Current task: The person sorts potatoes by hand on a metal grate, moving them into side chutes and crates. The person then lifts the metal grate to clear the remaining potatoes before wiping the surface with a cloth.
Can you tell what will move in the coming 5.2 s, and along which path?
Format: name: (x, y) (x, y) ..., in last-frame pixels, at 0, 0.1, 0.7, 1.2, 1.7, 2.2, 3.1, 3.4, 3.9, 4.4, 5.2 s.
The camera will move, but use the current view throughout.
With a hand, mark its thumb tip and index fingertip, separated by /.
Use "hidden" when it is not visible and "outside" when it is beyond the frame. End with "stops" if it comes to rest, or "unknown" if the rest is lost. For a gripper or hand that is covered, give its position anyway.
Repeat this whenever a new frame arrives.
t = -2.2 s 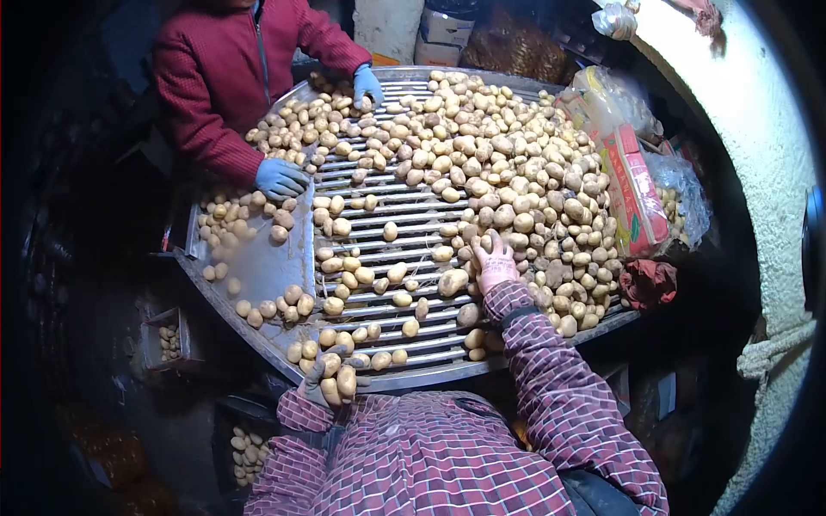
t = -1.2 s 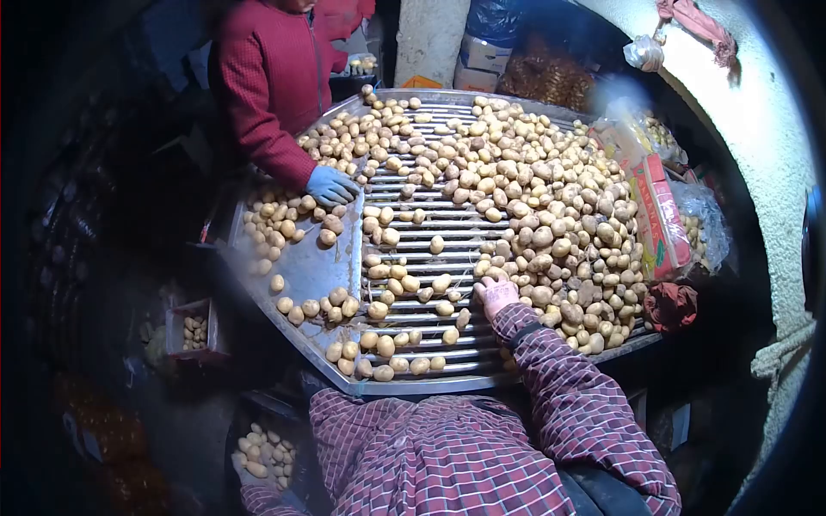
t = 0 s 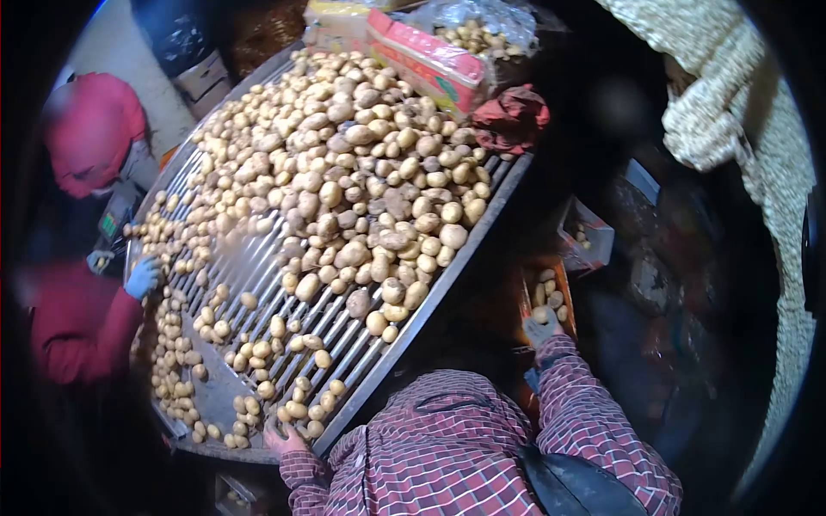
rough brown oval potato: hidden hidden hidden hidden hidden hidden (302, 371) (302, 371) (259, 422) (267, 397) (261, 399)
small yellow potato: hidden hidden hidden hidden hidden hidden hidden (260, 398) (286, 449) (283, 467) (293, 454)
left hand: (287, 425)/(273, 418) (287, 425)/(273, 417) (289, 425)/(270, 415) (298, 432)/(271, 420) (287, 428)/(265, 417) (316, 396)/(303, 373) (289, 368)/(284, 351) (266, 397)/(261, 389) (265, 434)/(270, 417) (257, 456)/(268, 446) (264, 443)/(277, 427)
right hand: (546, 309)/(539, 308) (547, 294)/(541, 295) (378, 341)/(364, 294) (336, 277)/(335, 253) (313, 307)/(299, 274) (333, 365)/(305, 345) (332, 309)/(319, 293) (309, 365)/(295, 358) (279, 429)/(239, 412) (240, 383)/(251, 409) (252, 410)/(242, 402)

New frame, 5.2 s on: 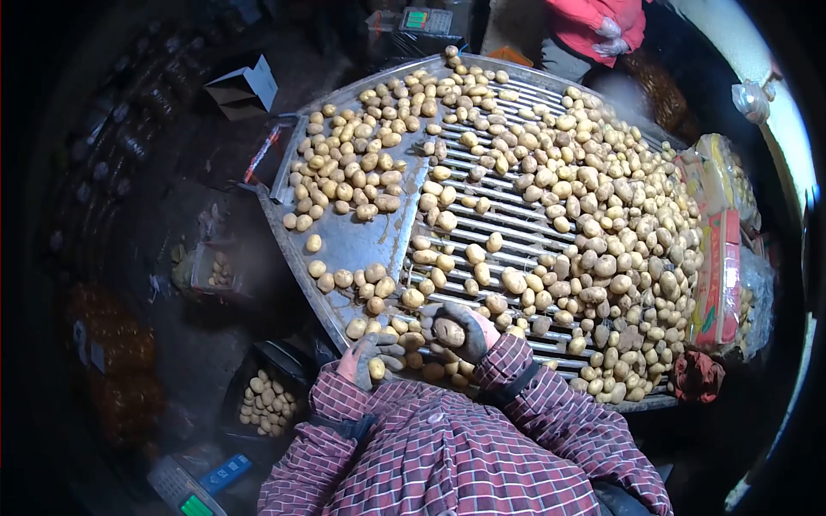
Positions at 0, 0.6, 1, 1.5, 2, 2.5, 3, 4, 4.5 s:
rough brown oval potato: (448, 332) (223, 278) hidden hidden hidden hidden hidden hidden hidden
small yellow potato: (377, 369) (230, 291) hidden hidden hidden hidden hidden hidden hidden
plump yellow potato: (513, 339) (513, 339) (513, 339) (470, 318) (451, 310) (453, 306) (303, 349) hidden hidden
left hand: (372, 335)/(393, 337) (206, 286)/(226, 278) (400, 299)/(387, 265) (424, 322)/(429, 299) (386, 324)/(396, 312) (446, 316)/(458, 291) (284, 344)/(294, 330) (411, 351)/(406, 328) (419, 361)/(421, 347)
right hand: (436, 331)/(426, 308) (480, 295)/(462, 294) (535, 362)/(557, 333) (471, 356)/(480, 311) (514, 268)/(512, 251) (489, 316)/(489, 295) (490, 257)/(471, 256) (490, 358)/(490, 349) (453, 361)/(449, 337)

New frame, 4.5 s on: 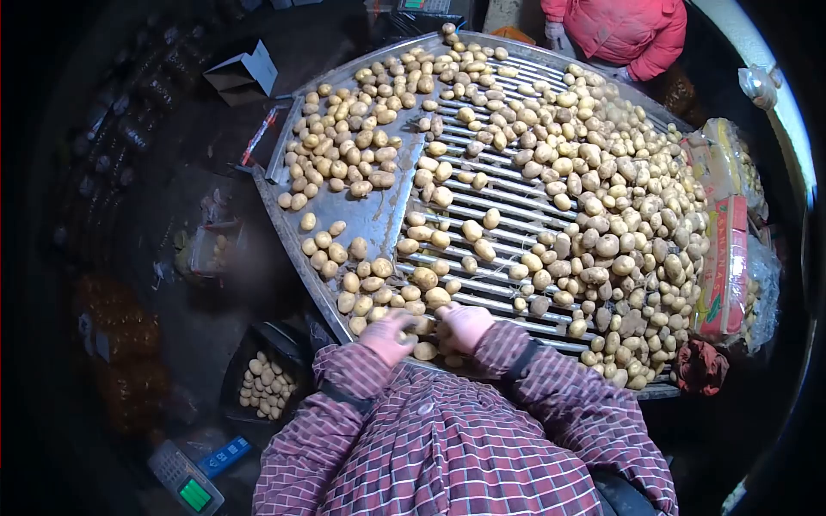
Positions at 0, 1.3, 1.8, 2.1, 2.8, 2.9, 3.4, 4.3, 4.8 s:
handful of yellow potatoes: (416, 328) (360, 299) (284, 391) (281, 422) (259, 389) hidden hidden hidden hidden
pair of tan potatoes: (447, 330) (540, 296) (392, 288) (250, 380) hidden hidden hidden hidden hidden
handful of yellow potatoes: hidden hidden hidden hidden hidden hidden hidden (363, 352) (324, 359)
left hand: (412, 340)/(413, 326) (366, 301)/(358, 285) (269, 388)/(271, 380) (263, 418)/(262, 411) (265, 377)/(256, 372) (276, 360)/(268, 352) (399, 351)/(398, 335) (357, 335)/(380, 332) (290, 348)/(319, 345)
right hand: (447, 341)/(443, 315) (543, 268)/(530, 266) (383, 273)/(374, 266) (291, 351)/(279, 335) (520, 309)/(516, 302) (524, 321)/(524, 314) (489, 367)/(505, 358) (459, 342)/(452, 324) (420, 310)/(419, 281)

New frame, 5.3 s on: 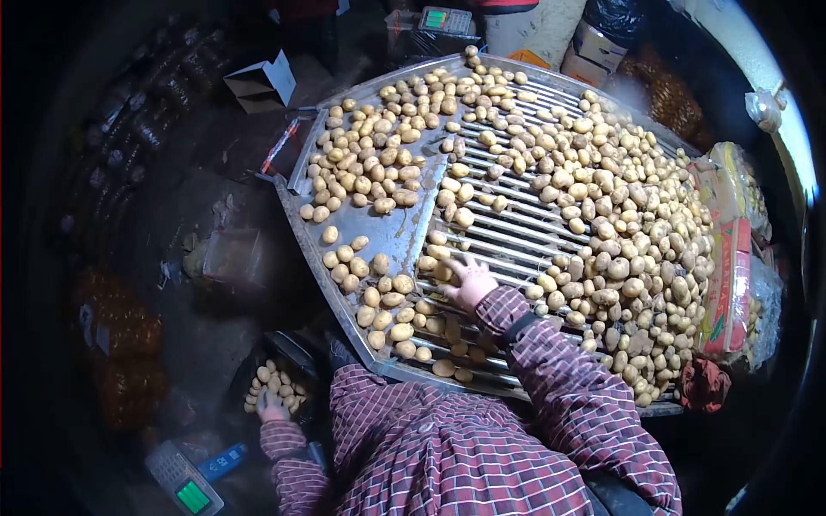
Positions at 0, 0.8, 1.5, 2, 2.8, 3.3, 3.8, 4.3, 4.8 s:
pair of brownish potatoes: hidden hidden hidden hidden (418, 243) (298, 286) hidden hidden hidden
left hand: (273, 387)/(272, 381) (421, 333)/(421, 318) (395, 324)/(391, 305) (431, 337)/(443, 310) (423, 251)/(420, 233) (275, 288)/(288, 289) (308, 255)/(295, 258) (323, 254)/(302, 257) (322, 256)/(302, 257)
right hand: (445, 285)/(451, 258) (421, 310)/(439, 267) (410, 315)/(396, 303) (487, 253)/(508, 222) (473, 265)/(480, 243) (386, 323)/(384, 296) (422, 232)/(426, 223) (388, 195)/(396, 179) (376, 186)/(380, 186)

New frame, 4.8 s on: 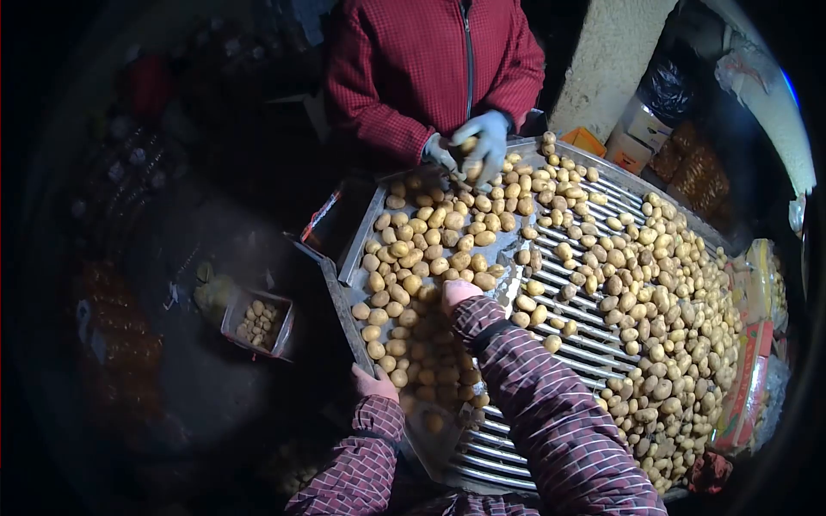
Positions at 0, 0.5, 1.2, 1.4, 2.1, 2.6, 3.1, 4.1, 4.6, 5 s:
small handful of potatoes: (454, 286) (449, 230) (271, 333) (254, 315) hidden hidden hidden hidden hidden hidden
yellowish oval potato: hidden hidden hidden hidden hidden hidden hidden (535, 253) (476, 346) hidden
right hand: (447, 298)/(449, 295) (440, 244)/(449, 239) (262, 308)/(254, 320) (258, 302)/(257, 307) (505, 366)/(509, 335) (498, 325)/(501, 295) (574, 285)/(576, 273) (533, 255)/(538, 255) (461, 320)/(455, 318) (334, 342)/(336, 302)

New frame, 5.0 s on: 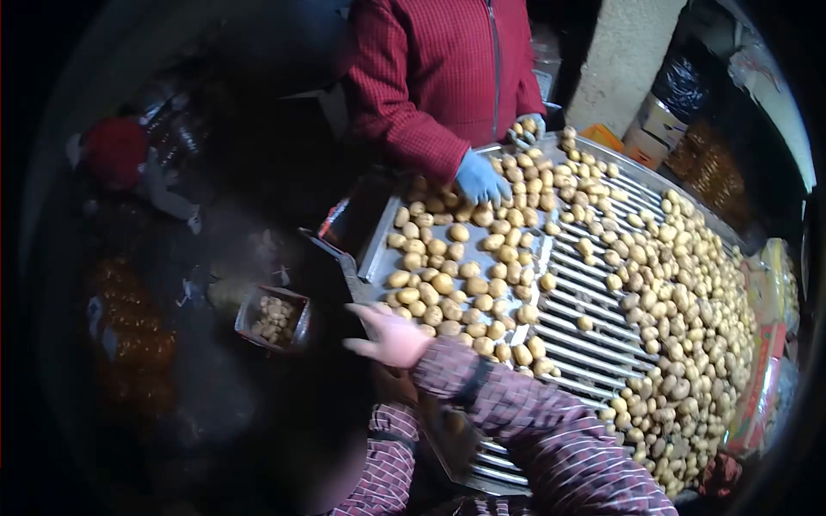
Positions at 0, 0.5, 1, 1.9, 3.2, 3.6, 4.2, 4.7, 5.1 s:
round pale potato: hidden hidden hidden hidden (495, 331) (485, 309) hidden hidden hidden
right hand: (356, 341)/(359, 301) (477, 418)/(472, 379) (499, 280)/(498, 249) (458, 426)/(440, 406) (482, 350)/(488, 338) (462, 380)/(462, 373) (468, 324)/(469, 319) (469, 399)/(464, 386) (546, 438)/(543, 423)

